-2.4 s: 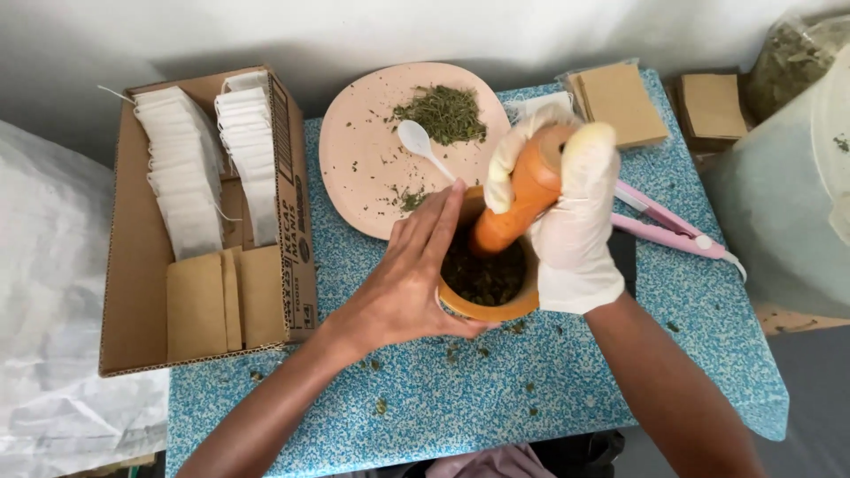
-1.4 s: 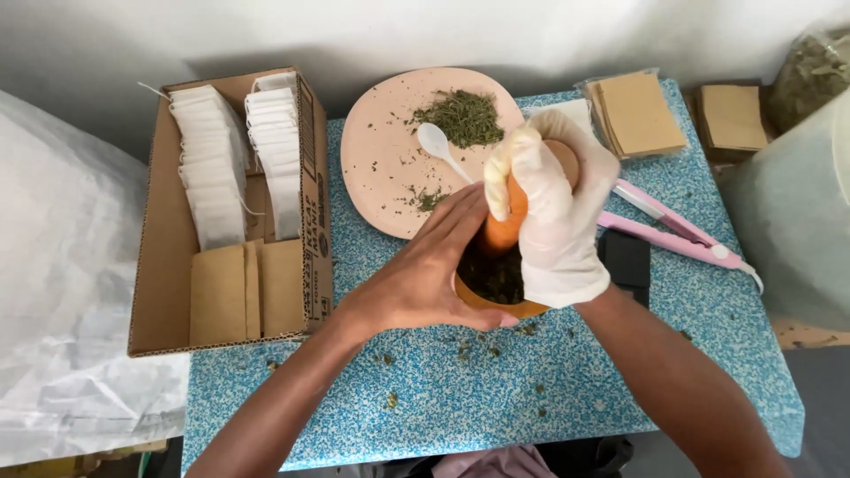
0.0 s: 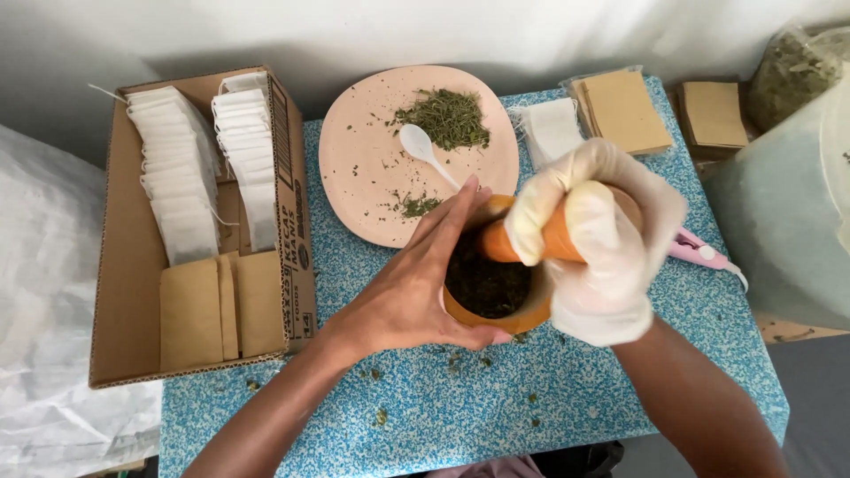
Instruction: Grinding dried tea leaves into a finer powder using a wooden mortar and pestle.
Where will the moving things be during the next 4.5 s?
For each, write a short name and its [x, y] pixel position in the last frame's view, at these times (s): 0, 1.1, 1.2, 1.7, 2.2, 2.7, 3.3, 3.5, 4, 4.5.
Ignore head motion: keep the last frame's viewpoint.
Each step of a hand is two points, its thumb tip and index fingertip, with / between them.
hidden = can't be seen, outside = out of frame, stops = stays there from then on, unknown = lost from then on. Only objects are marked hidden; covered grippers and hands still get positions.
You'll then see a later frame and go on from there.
wooden pestle: [551, 232] [533, 222] [519, 210] [511, 228] [514, 230] [533, 209] [545, 196] [525, 200] [536, 205] [541, 212]
right hand: [578, 195]/[532, 214] [582, 165]/[546, 187] [566, 132]/[516, 173] [481, 149]/[488, 238] [538, 148]/[509, 205] [587, 131]/[522, 175] [614, 117]/[531, 169] [585, 88]/[546, 133] [606, 102]/[569, 135] [570, 110]/[527, 184]

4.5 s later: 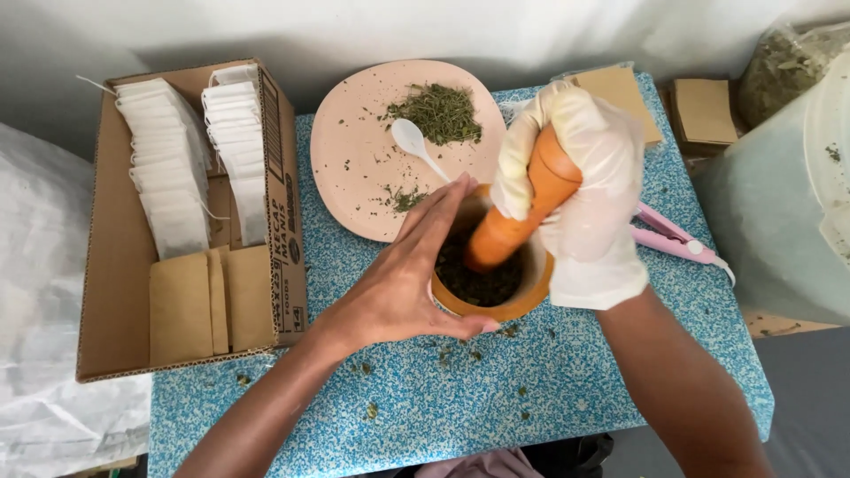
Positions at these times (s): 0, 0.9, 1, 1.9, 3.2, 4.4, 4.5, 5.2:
wooden pestle: [526, 202] [542, 225] [562, 228] [533, 207] [510, 205] [524, 229] [551, 215] [531, 225]
right hand: [554, 99]/[512, 173] [531, 167]/[519, 227] [593, 176]/[550, 213] [557, 138]/[520, 186] [561, 142]/[526, 147] [573, 154]/[538, 160] [643, 129]/[551, 183] [589, 146]/[547, 152]

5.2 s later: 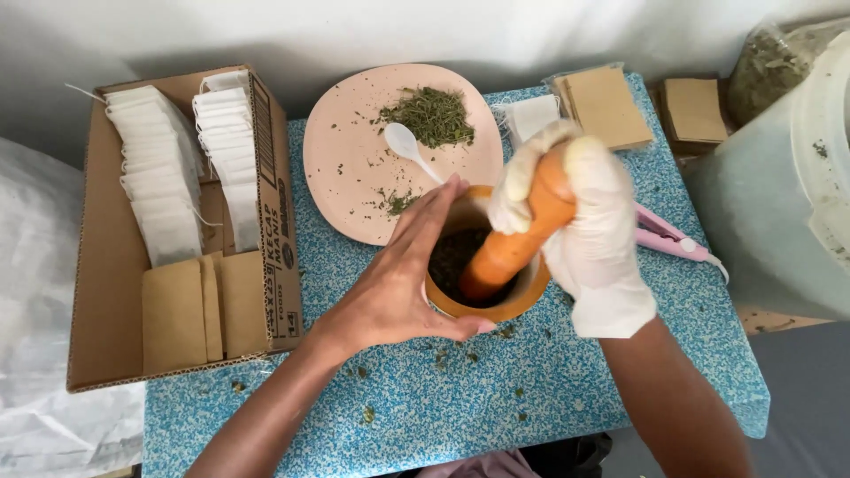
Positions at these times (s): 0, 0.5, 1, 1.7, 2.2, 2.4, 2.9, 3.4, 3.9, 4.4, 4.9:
wooden pestle: [525, 226] [581, 215] [530, 222] [522, 221] [527, 222] [513, 219] [529, 215] [506, 203] [542, 212] [523, 224] [526, 211]
right hand: [580, 146]/[539, 153] [715, 168]/[620, 163] [574, 189]/[536, 165] [530, 214]/[498, 186] [552, 204]/[506, 189] [534, 195]/[512, 170] [606, 175]/[508, 178] [572, 166]/[493, 163] [684, 122]/[553, 157] [623, 128]/[521, 173] [626, 103]/[554, 160]

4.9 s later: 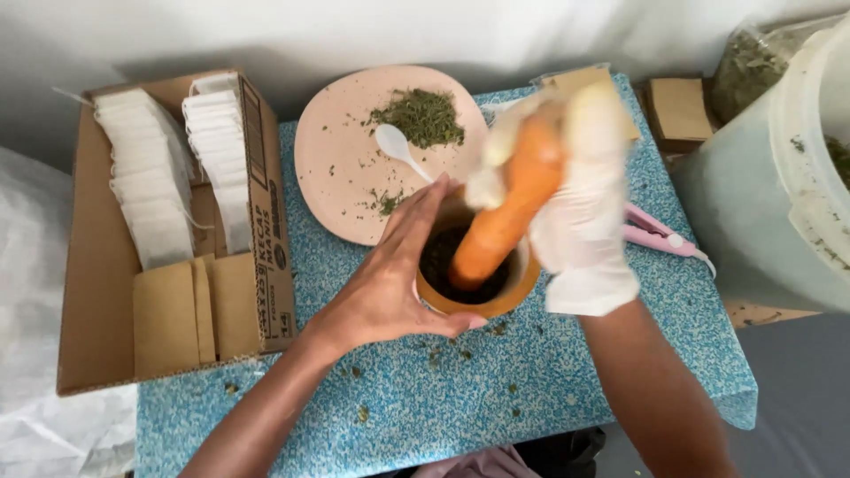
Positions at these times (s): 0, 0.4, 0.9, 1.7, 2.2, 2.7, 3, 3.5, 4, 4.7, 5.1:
wooden pestle: [511, 206] [534, 195] [495, 219] [508, 208] [504, 204] [487, 225] [489, 198] [496, 228] [527, 202] [498, 234] [472, 211]
right hand: [604, 100]/[538, 156] [626, 109]/[517, 167] [494, 164]/[465, 177] [506, 175]/[483, 171] [517, 141]/[488, 170] [475, 137]/[480, 175] [490, 148]/[481, 153] [487, 173]/[459, 222] [595, 145]/[544, 139] [497, 157]/[482, 187] [488, 127]/[465, 146]

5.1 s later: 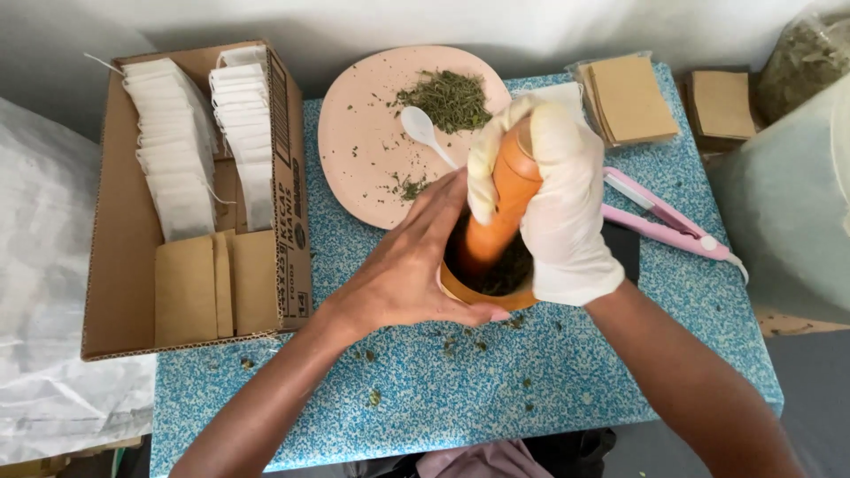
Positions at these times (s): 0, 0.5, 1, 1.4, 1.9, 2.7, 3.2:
wooden pestle: [505, 199] [521, 183] [538, 200] [507, 216] [502, 200] [551, 246] [544, 222]
left hand: [500, 323]/[474, 171] [518, 322]/[464, 174] [485, 336]/[483, 168] [496, 335]/[463, 177] [498, 338]/[496, 178] [495, 338]/[474, 164] [494, 341]/[472, 165]
right hand: [528, 110]/[501, 129] [569, 99]/[500, 142] [576, 129]/[526, 160] [509, 134]/[496, 164] [529, 99]/[511, 126] [578, 193]/[514, 238] [539, 164]/[529, 188]

